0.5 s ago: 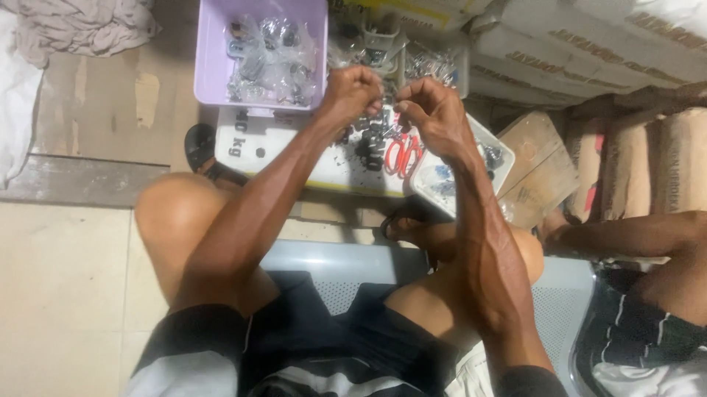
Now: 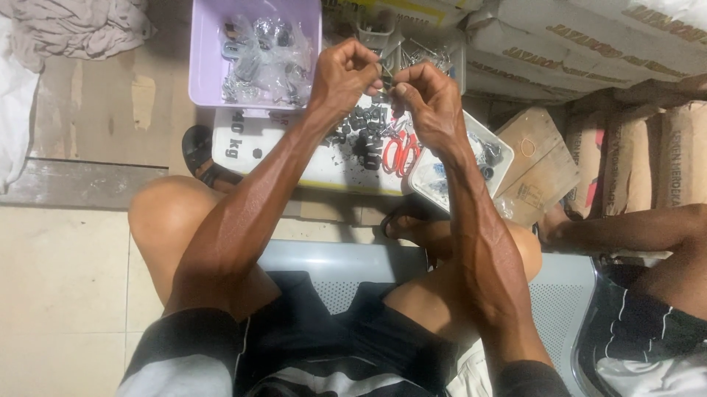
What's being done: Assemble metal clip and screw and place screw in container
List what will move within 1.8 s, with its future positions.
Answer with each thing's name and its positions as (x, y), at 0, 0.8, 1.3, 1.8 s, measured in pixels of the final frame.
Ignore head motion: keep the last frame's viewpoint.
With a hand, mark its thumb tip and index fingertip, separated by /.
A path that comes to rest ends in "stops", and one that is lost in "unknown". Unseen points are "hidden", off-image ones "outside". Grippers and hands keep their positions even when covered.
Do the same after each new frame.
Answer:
left hand: (376, 67)/(377, 63) (372, 98)/(381, 87) (380, 115)/(374, 110) (358, 149)/(359, 145)
right hand: (400, 82)/(396, 85) (366, 117)/(366, 127) (382, 137)/(390, 130) (377, 128)/(381, 130)

